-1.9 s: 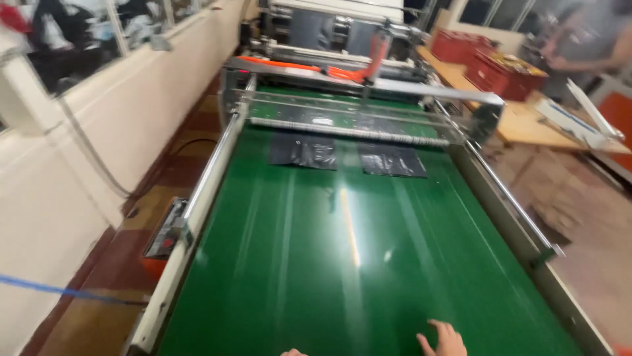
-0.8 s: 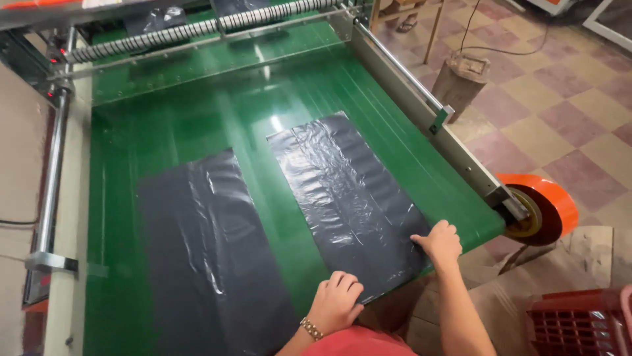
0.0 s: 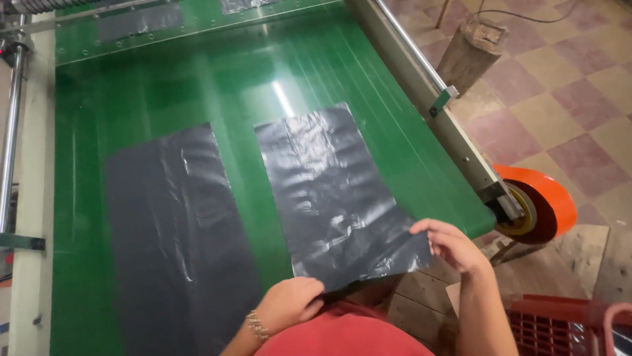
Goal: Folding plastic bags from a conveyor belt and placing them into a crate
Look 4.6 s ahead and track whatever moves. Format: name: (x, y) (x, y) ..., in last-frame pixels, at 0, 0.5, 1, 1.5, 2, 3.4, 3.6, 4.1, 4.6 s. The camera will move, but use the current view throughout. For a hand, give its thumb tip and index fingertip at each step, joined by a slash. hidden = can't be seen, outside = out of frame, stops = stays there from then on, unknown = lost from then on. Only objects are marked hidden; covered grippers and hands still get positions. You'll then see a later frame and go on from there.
black plastic bag: (338, 198) (330, 206) (329, 203) (327, 198) (330, 220) (348, 221) (355, 219) (350, 221) (350, 221)
left hand: (321, 301)/(313, 299) (279, 166)/(275, 162) (277, 165)/(265, 150) (285, 183)/(306, 187) (275, 216)/(269, 211) (317, 198)/(313, 218) (330, 209)/(319, 216) (269, 326)/(238, 288) (210, 323)/(210, 315)
right hand: (426, 238)/(412, 232) (363, 164)/(370, 162) (352, 155)/(359, 129) (353, 156)/(350, 143) (390, 230)/(382, 223) (367, 238)/(366, 248) (371, 228)/(366, 228) (295, 283)/(288, 278) (255, 298)/(230, 276)

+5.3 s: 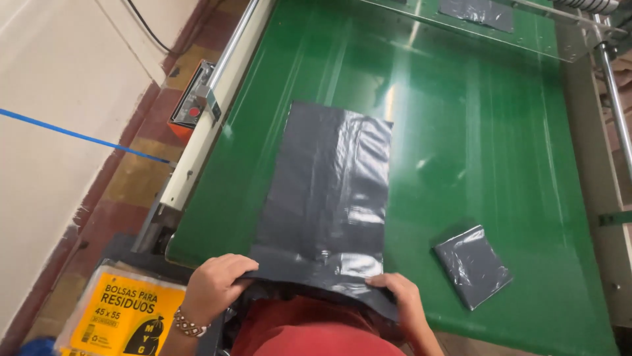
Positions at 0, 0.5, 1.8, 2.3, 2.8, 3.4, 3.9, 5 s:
black plastic bag: (328, 203) (335, 190) (326, 199) (328, 201) (329, 204) (321, 207) (341, 220) (389, 240)
left hand: (251, 278)/(256, 268) (295, 141)/(292, 137) (270, 166)/(292, 172) (279, 228)/(271, 202) (277, 230)/(279, 227) (307, 234)/(300, 196) (319, 264)/(307, 259) (403, 237)/(393, 230)
right hand: (366, 309)/(369, 284) (386, 165)/(389, 161) (374, 217)/(373, 211) (389, 231)/(404, 214) (393, 242)/(393, 223) (351, 214)/(366, 188) (314, 269)/(311, 262) (412, 265)/(440, 254)

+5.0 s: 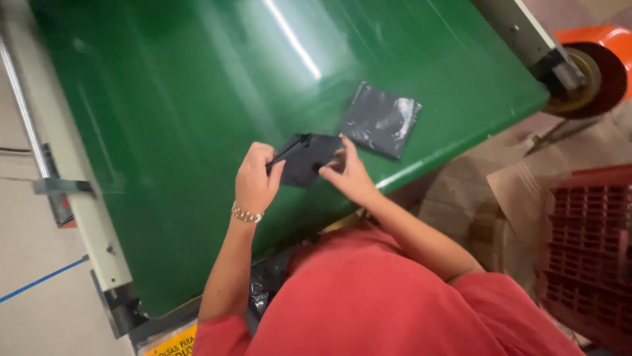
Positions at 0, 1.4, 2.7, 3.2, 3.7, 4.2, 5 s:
black plastic bag: (380, 120) (430, 120) outside hidden hidden hidden hidden
black plastic bag: (306, 158) (429, 113) outside hidden hidden hidden hidden
left hand: (283, 159)/(271, 161) (430, 112)/(428, 102) (365, 145)/(365, 144) (367, 147)/(368, 148) (313, 169)/(313, 173) (249, 213)/(248, 212) (268, 197)/(267, 191)
right hand: (320, 169)/(342, 138) (440, 120)/(438, 92) outside outside (542, 81)/(553, 92) (318, 173)/(314, 139) (357, 161)/(368, 140)

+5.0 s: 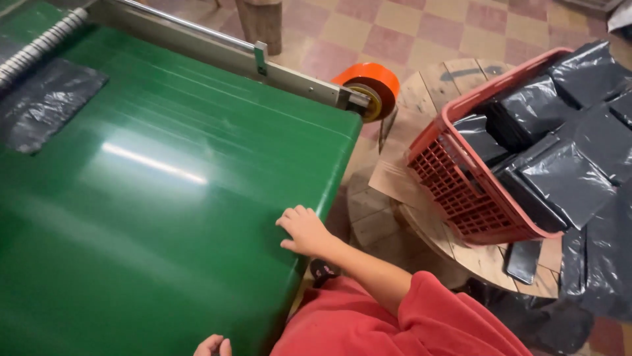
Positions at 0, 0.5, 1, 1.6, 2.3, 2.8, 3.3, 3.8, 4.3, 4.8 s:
black plastic bag: (49, 104) (49, 104) (217, 181) (232, 187) (225, 195) (215, 196) (229, 202) (231, 193) (233, 200) (252, 201)
left hand: (226, 339)/(222, 333) (266, 295)/(264, 292) (310, 258)/(288, 237) (289, 272)/(286, 271) (160, 213)/(149, 215) (190, 195)/(179, 199) (170, 259)/(189, 243) (231, 218)/(206, 208) (255, 243)/(218, 233) (259, 217)/(265, 220)
right hand: (282, 246)/(279, 225) (300, 213)/(296, 192) (304, 176)/(315, 154) (317, 163)/(307, 162) (212, 149)/(220, 141) (205, 152)/(207, 143) (265, 165)/(258, 164) (246, 207)/(227, 183) (252, 176)/(238, 150) (285, 231)/(270, 230)

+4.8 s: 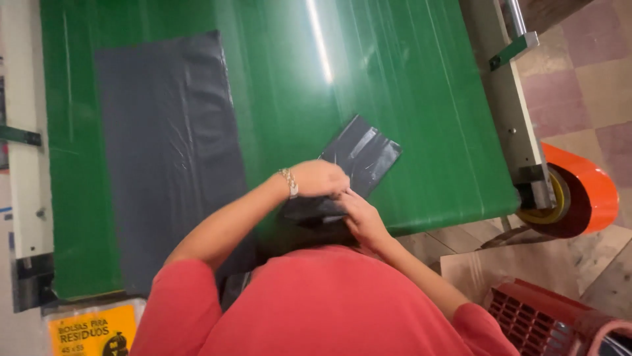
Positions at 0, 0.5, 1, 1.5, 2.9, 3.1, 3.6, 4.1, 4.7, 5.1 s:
black plastic bag: (351, 168) (365, 159) stops
black plastic bag: (173, 153) (173, 153) (180, 170) (180, 170) (199, 138) (206, 126) (204, 129) (193, 151) (194, 147) (222, 157)
left hand: (340, 185)/(341, 191) (343, 152)/(330, 149) (264, 272)/(244, 231) (229, 257)/(223, 242) (105, 122)/(97, 116) (116, 91)/(110, 88) (133, 101)/(129, 105) (66, 137)/(113, 135) (138, 196)/(135, 200) (174, 142)/(195, 168)
right hand: (344, 212)/(335, 198) (380, 175)/(377, 170) (275, 240)/(267, 216) (219, 250)/(203, 240) (213, 112)/(212, 104) (208, 75)/(215, 67) (206, 76)/(212, 60) (212, 153)/(202, 152) (192, 189)/(174, 178) (209, 200)/(204, 203)

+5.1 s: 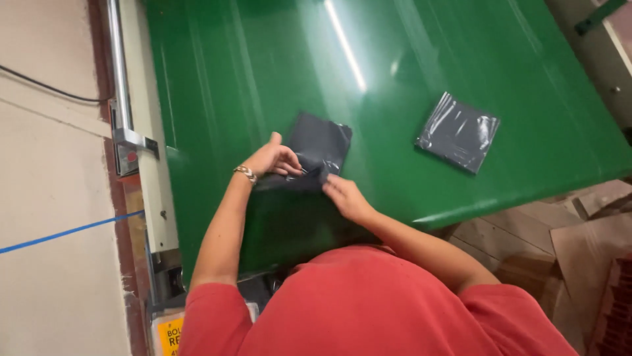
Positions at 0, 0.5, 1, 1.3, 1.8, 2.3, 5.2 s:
black plastic bag: (457, 133) (457, 133) (457, 133) (457, 133) (458, 136) (557, 188) hidden
black plastic bag: (311, 153) (318, 147) (450, 123) (464, 131) (466, 133) (586, 187) hidden
left hand: (282, 136)/(299, 160) (298, 138)/(288, 138) (421, 113)/(409, 112) (443, 118)/(433, 117) (448, 122)/(442, 110) (482, 159)/(485, 146) unknown
right hand: (325, 185)/(320, 188) (333, 153)/(335, 152) (466, 136)/(510, 109) (477, 141)/(518, 119) (475, 141)/(515, 98) (609, 211)/(615, 184) unknown

